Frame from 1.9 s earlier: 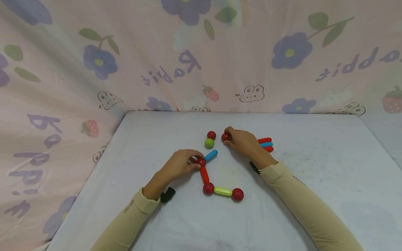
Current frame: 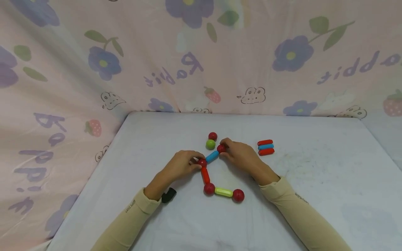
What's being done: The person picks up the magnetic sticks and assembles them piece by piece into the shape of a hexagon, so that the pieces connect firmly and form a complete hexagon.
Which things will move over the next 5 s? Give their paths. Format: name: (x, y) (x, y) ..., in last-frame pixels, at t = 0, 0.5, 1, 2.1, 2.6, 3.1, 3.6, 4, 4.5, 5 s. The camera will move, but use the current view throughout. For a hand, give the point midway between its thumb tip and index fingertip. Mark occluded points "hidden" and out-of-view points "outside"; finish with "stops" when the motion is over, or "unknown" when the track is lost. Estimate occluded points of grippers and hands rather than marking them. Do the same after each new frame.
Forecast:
magnetic stick and ball chain: (206, 175) (206, 176) (207, 178) (214, 187) (215, 186) (216, 186) (216, 187) (216, 186) (220, 188) (221, 194)
red magnetic ball: (221, 149) (222, 151) (220, 151) (216, 155) (215, 155) (211, 155) (211, 156) (211, 155) (212, 157) (209, 163)
red magnetic stick: (266, 152) (266, 152) hidden (267, 158) (263, 159) (247, 157) (227, 156) (224, 154) (223, 156) (220, 160)
right hand: (222, 151) (223, 152) (252, 153) (271, 160) (268, 161) (250, 160) (229, 159) (226, 158) (227, 159) (223, 163)

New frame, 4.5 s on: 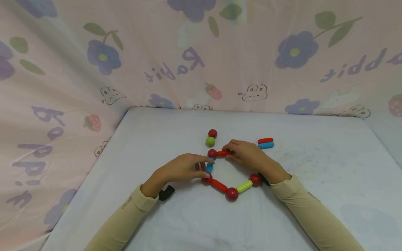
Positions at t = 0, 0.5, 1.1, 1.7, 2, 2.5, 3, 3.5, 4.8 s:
magnetic stick and ball chain: (219, 186) (220, 192) (220, 196) (221, 196) (221, 197) (221, 197) (222, 197) (221, 198) (219, 194)
red magnetic ball: (212, 154) (208, 160) (204, 164) (202, 164) (200, 165) (200, 165) (200, 166) (200, 166) (195, 164)
red magnetic stick: (223, 153) (219, 158) (215, 161) (213, 158) (211, 159) (209, 158) (209, 159) (209, 159) (204, 156)
green magnetic ball: (210, 141) (210, 141) (210, 141) (210, 141) (210, 141) (210, 141) (210, 141) (210, 143) (221, 142)
left hand: (212, 172) (209, 165) (206, 168) (204, 167) (203, 169) (202, 168) (202, 170) (202, 170) (198, 167)
right hand: (227, 157) (223, 161) (225, 160) (226, 160) (227, 155) (228, 149) (223, 139) (217, 145) (223, 144)

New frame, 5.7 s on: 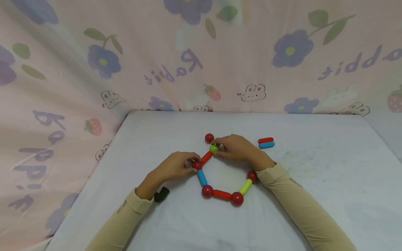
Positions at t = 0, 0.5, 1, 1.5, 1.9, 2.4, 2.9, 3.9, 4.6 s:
blue magnetic stick: (266, 145) (266, 145) (266, 146) (266, 147) (268, 148) (269, 148) (259, 147) (224, 148) (224, 151)
right hand: (215, 152) (217, 150) (245, 147) (270, 150) (272, 150) (272, 150) (262, 150) (227, 151) (227, 153)

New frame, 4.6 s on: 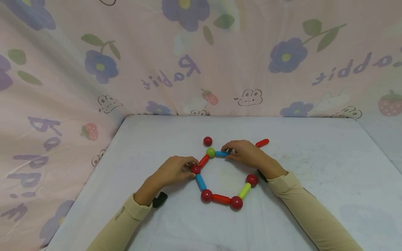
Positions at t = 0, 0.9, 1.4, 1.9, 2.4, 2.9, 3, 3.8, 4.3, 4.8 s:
magnetic stick and ball chain: (221, 199) (219, 198) (228, 201) (235, 204) (239, 206) (239, 206) (238, 205) (240, 190) stops
red magnetic ball: (196, 169) (191, 170) (195, 175) (200, 180) (201, 184) stops
red magnetic stick: (203, 161) (198, 160) (200, 164) (204, 167) (205, 171) (203, 172) (200, 171) (195, 173) stops
green magnetic ball: (210, 153) (204, 152) (204, 153) (206, 157) (207, 160) (205, 160) (201, 159) (192, 161) stops
blue magnetic stick: (222, 154) (215, 152) (215, 153) (218, 154) (218, 157) (216, 156) (212, 154) (200, 154) stops
left hand: (198, 173) (194, 174) (198, 179) (203, 184) (205, 171) (208, 160) (204, 160) (195, 163) stops
right hand: (226, 157) (230, 172) (235, 163) (228, 156) (235, 156) (236, 167) (238, 173) (235, 158) (227, 144) (218, 142)

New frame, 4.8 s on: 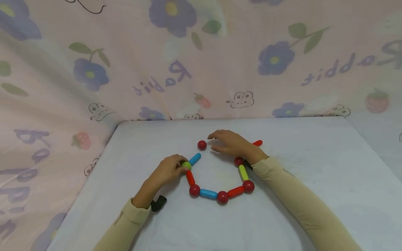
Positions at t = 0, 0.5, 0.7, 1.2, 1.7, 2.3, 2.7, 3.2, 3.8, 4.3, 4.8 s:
right hand: (213, 145) (206, 144) (204, 144) (207, 146) (207, 148) (209, 149) (205, 150) (204, 152) (211, 147) (242, 146) (259, 148)

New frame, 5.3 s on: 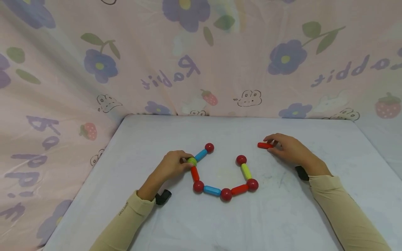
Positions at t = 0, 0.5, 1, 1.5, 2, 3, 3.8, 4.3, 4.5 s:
magnetic stick and ball chain: (239, 190) (239, 190) (239, 190) (239, 190) (239, 190) (239, 190) (243, 190) (252, 189) (252, 188)
red magnetic ball: (199, 187) (198, 186) (198, 187) (199, 187) (198, 187) (198, 187) (201, 190) (211, 198) (211, 197)
red magnetic stick: (195, 174) (195, 174) (195, 174) (195, 174) (195, 174) (195, 173) (197, 177) (204, 186) (203, 185)
green magnetic ball: (192, 162) (192, 161) (192, 162) (192, 162) (192, 162) (192, 162) (192, 165) (197, 174) (196, 174)
blue magnetic stick: (201, 155) (201, 155) (201, 155) (201, 155) (201, 155) (201, 155) (201, 157) (202, 163) (202, 163)
red magnetic stick: (265, 146) (267, 144) (265, 143) (257, 145) (240, 147) (222, 149) (220, 152) stops
left hand: (194, 163) (195, 163) (194, 163) (194, 163) (194, 163) (195, 163) (195, 167) (199, 171) (198, 158)
right hand: (270, 147) (269, 147) (268, 147) (262, 147) (243, 150) (224, 152) (235, 159) (246, 160) (245, 160)

